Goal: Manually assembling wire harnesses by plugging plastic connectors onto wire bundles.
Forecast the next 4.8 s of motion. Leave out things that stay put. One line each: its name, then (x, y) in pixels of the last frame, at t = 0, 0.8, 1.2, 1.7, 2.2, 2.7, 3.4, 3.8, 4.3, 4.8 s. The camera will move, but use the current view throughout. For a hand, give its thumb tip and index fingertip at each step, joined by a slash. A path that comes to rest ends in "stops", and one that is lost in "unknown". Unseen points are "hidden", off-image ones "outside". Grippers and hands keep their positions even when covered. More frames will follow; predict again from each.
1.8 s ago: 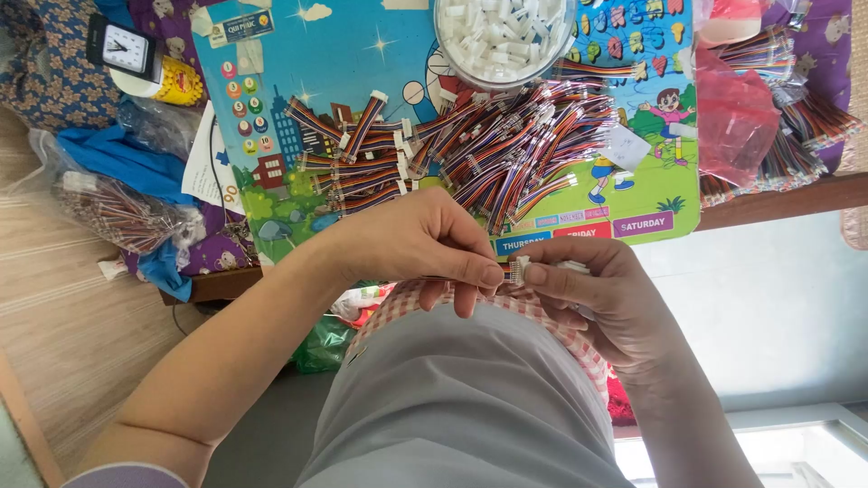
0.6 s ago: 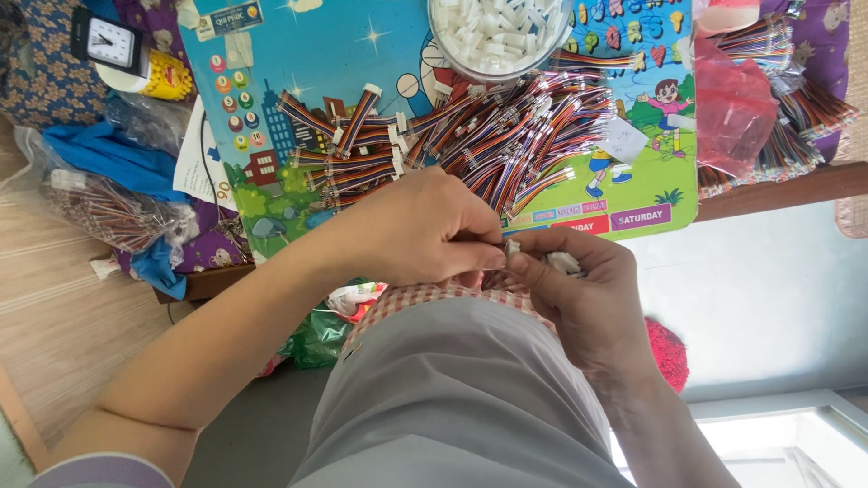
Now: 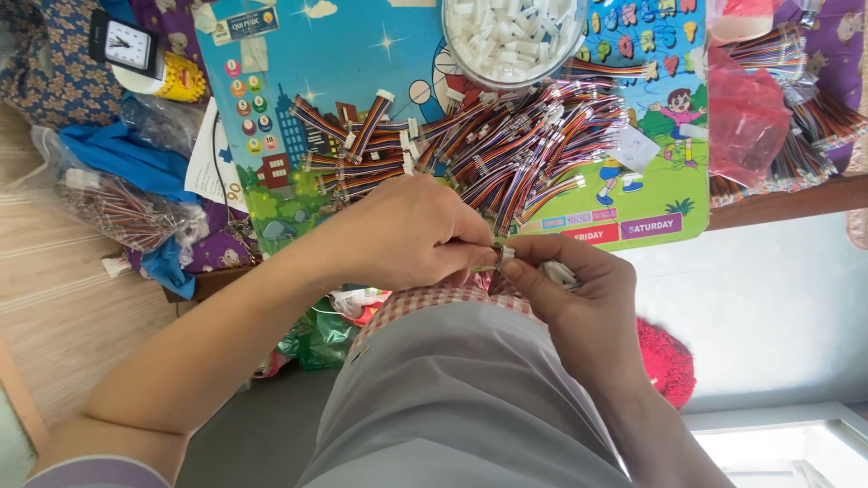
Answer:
multicolored wire bundle: (472, 260) (477, 246) (383, 199) stops
multicolored wire bundle: hidden hidden hidden (537, 197) (559, 219) (538, 194) (520, 285) (514, 249) (506, 268) (503, 272)
handful of white plastic connectors: (559, 274) (547, 266) (575, 275) (570, 279) (581, 292) (594, 281) (622, 257) (584, 267) stops
white plastic connector: (507, 255) (506, 249) (417, 187) stops
white plastic connector: hidden hidden hidden hidden hidden hidden hidden hidden (539, 251) (545, 270)
left hand: (487, 254)/(480, 278) (483, 255)/(483, 256) (512, 218)/(509, 212) (525, 208)/(533, 199) (560, 215)/(576, 206) (564, 231)/(575, 221) (564, 282)/(572, 284) (540, 236)/(542, 259) (530, 277)/(541, 284) (528, 283)/(539, 291)
right hand: (506, 266)/(510, 253) (501, 256)/(504, 247) (577, 232)/(555, 240) (564, 238)/(550, 242) (574, 234)/(554, 246) (541, 241)/(542, 249) (558, 225)/(544, 231) (608, 233)/(538, 197) (550, 250)/(534, 235) (547, 271)/(540, 250)

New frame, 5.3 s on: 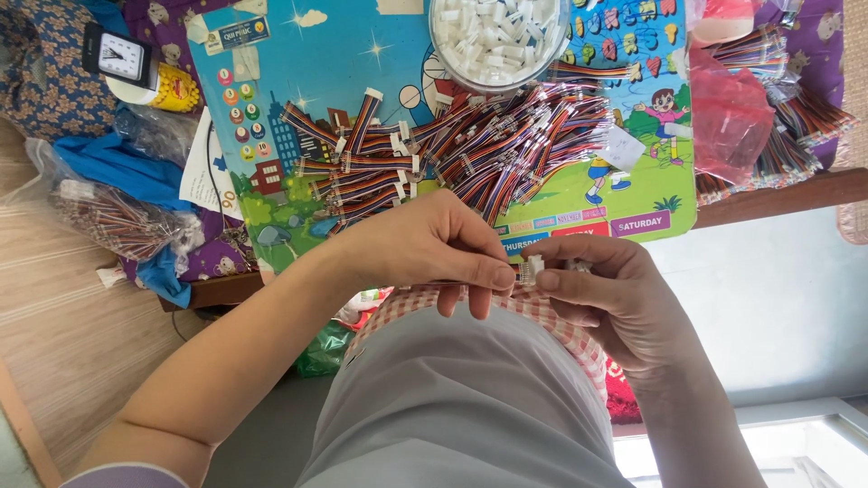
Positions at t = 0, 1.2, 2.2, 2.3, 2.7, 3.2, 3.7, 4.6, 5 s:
multicolored wire bundle: (481, 277) (487, 282) (488, 255) (490, 254) (485, 255) (484, 242) (380, 160) stops
handful of white plastic connectors: (576, 267) (583, 279) (575, 268) (575, 268) (565, 271) (557, 262) (555, 267) (528, 262) (531, 242)
white plastic connector: (534, 268) (535, 278) (530, 250) (529, 248) (521, 251) (515, 243) hidden hidden (411, 136)
left hand: (506, 283)/(517, 290) (512, 286)/(517, 291) (503, 252)/(514, 275) (507, 252)/(514, 274) (502, 252)/(493, 275) (499, 249)/(494, 258) (447, 166)/(439, 159) (474, 171)/(462, 170) (502, 194)/(494, 185)
right hand: (544, 288)/(533, 257) (538, 290)/(535, 264) (528, 258)/(532, 244) (525, 259)/(530, 244) (511, 260)/(517, 247) (505, 249)/(510, 234) (551, 215)/(529, 225) (509, 219)/(495, 220) (512, 198)/(503, 205)

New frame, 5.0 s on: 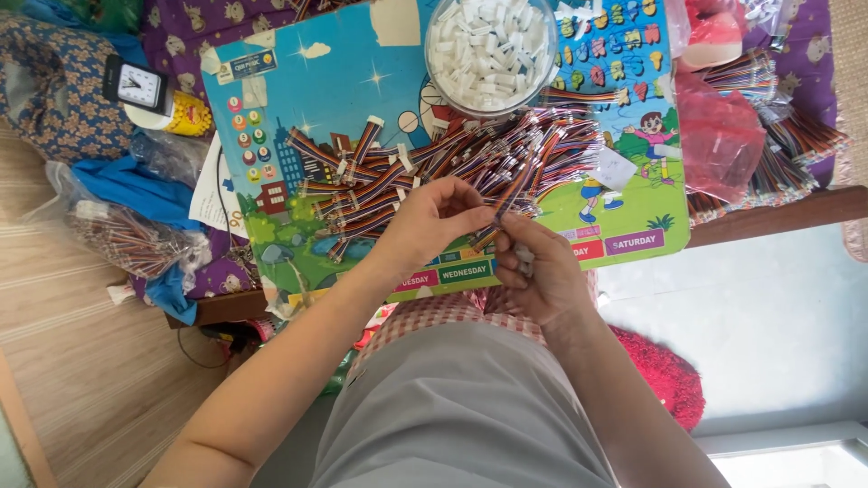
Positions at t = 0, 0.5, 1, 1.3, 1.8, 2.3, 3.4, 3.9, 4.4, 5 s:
multicolored wire bundle: (496, 217) (480, 230) (487, 295) (484, 268) (481, 290) (490, 313) (471, 317) (466, 304) (482, 282) (470, 288)
handful of white plastic connectors: (523, 260) (533, 262) (544, 264) (553, 266) (552, 280) (556, 303) (564, 295) (562, 294) (565, 287) (554, 294)
white plastic connector: hidden hidden hidden hidden (518, 285) (526, 284) (517, 304) (511, 299) (518, 278) (504, 281)
left hand: (493, 214)/(486, 206) (502, 212)/(514, 206) (529, 287)/(534, 295) (513, 251)/(521, 253) (506, 297)/(514, 305) (516, 318)/(525, 322) (497, 309)/(507, 316) (492, 302)/(500, 309) (494, 278)/(500, 307) (487, 280)/(487, 296)
right hand: (504, 217)/(496, 225) (491, 273)/(487, 274) (532, 233)/(515, 248) (566, 229)/(524, 203) (526, 286)/(517, 255) (531, 277)/(528, 263) (526, 307)/(519, 283) (520, 306)/(514, 283) (516, 281)/(520, 266) (501, 284)/(512, 269)

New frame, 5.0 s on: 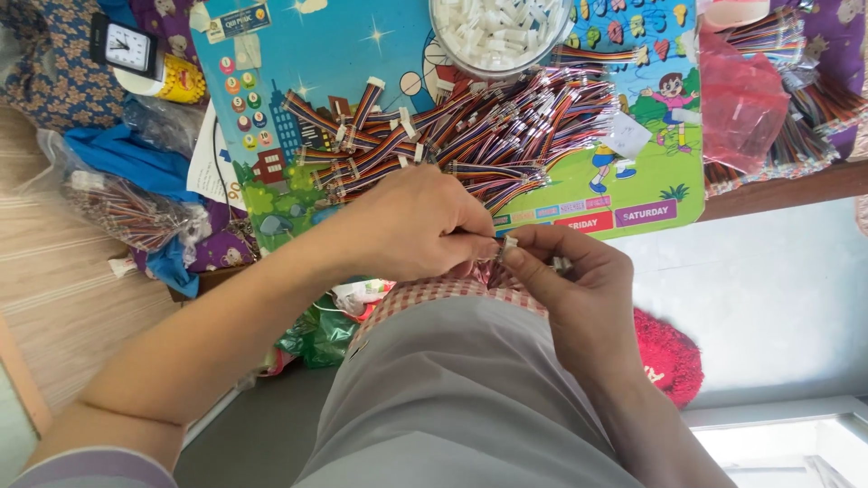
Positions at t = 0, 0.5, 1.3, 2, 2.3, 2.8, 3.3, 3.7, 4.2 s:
multicolored wire bundle: (472, 252) (346, 126) (349, 119) stops
multicolored wire bundle: hidden hidden (465, 183) (513, 183) (485, 220) (493, 267) (487, 284) (491, 232) (485, 263)
handful of white plastic connectors: (559, 264) (556, 265) (519, 267) hidden hidden hidden hidden (572, 246) (553, 260)
white plastic connector: (509, 245) (445, 175) (371, 93) stops
white plastic connector: hidden hidden hidden hidden hidden hidden hidden (555, 225) (519, 256)
left hand: (489, 248)/(489, 265) (391, 147)/(389, 140) (452, 197)/(442, 190) (510, 212)/(524, 204) (504, 198)/(515, 196) (529, 247)/(536, 259) (530, 271)/(534, 278) (511, 226)/(521, 232) (506, 275)/(517, 280)
right hand: (504, 253)/(515, 238) (545, 217)/(530, 226) (501, 225)/(487, 230) (493, 235)/(488, 237) (479, 273)/(479, 270) (536, 207)/(531, 242) (515, 214)/(504, 225) (565, 232)/(538, 192) (527, 274)/(517, 250)

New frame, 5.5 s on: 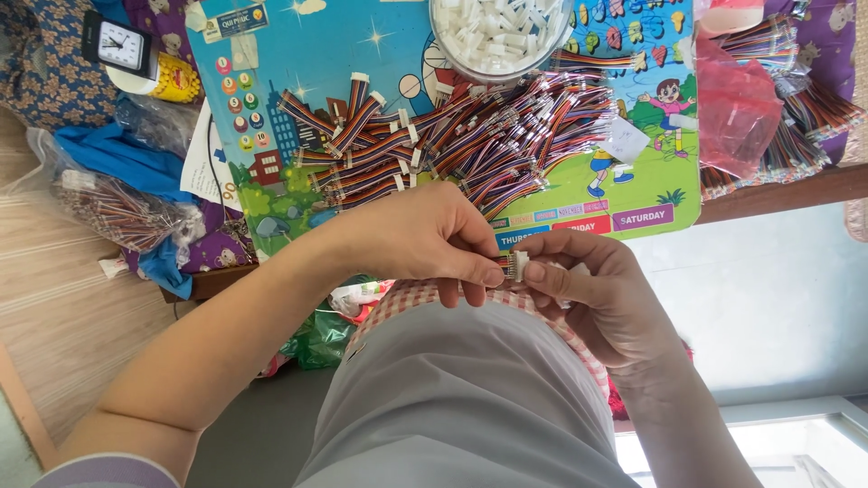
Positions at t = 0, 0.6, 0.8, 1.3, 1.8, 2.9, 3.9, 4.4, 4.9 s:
multicolored wire bundle: (475, 268) (471, 259) (469, 255) (471, 249) (474, 253) (467, 255) (352, 138) stops
multicolored wire bundle: hidden hidden hidden hidden hidden hidden (482, 196) (510, 210) (507, 265)
handful of white plastic connectors: (576, 271) (561, 257) (557, 261) (562, 252) (562, 254) (553, 261) (572, 269) hidden hidden
white plastic connector: (521, 266) (516, 257) (509, 251) (514, 244) (515, 248) (507, 249) (373, 112) stops
left hand: (495, 278)/(510, 285) (489, 270)/(505, 275) (492, 263)/(504, 275) (490, 229)/(495, 256) (489, 237)/(494, 265) (486, 249)/(485, 266) (480, 221)/(477, 214) (529, 244)/(532, 235) (539, 245)/(553, 248)
right hand: (527, 275)/(520, 253) (515, 269)/(517, 248) (503, 265)/(512, 242) (507, 257)/(514, 234) (514, 262)/(516, 240) (502, 260)/(510, 242) (565, 219)/(550, 219) (509, 247)/(503, 252) (570, 225)/(547, 222)

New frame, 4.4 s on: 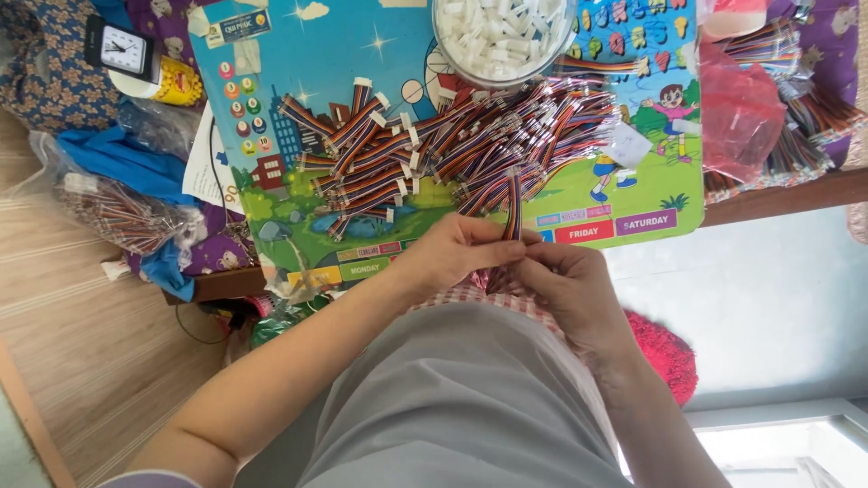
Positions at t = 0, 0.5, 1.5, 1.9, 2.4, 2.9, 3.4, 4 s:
multicolored wire bundle: (514, 217) (512, 273) (500, 281) (491, 277) (470, 294) (469, 291) (477, 273) (478, 258)
handful of white plastic connectors: hidden hidden (563, 267) (555, 265) (567, 280) (578, 282) (577, 282) (571, 274)
white plastic connector: hidden hidden (534, 252) (519, 261) (536, 281) (535, 283) (521, 268) (518, 254)
left hand: (534, 252)/(536, 242) (544, 254)/(558, 256) (528, 296)/(522, 315) (515, 290)/(530, 290) (507, 299)/(515, 305) (506, 294)/(513, 304) (504, 282)/(511, 295) (497, 259)/(494, 292)
right hand: (513, 254)/(507, 259) (575, 233)/(551, 230) (546, 256)/(528, 220) (529, 273)/(524, 245) (543, 296)/(530, 274) (545, 296)/(533, 270) (517, 279)/(521, 257) (500, 262)/(505, 246)

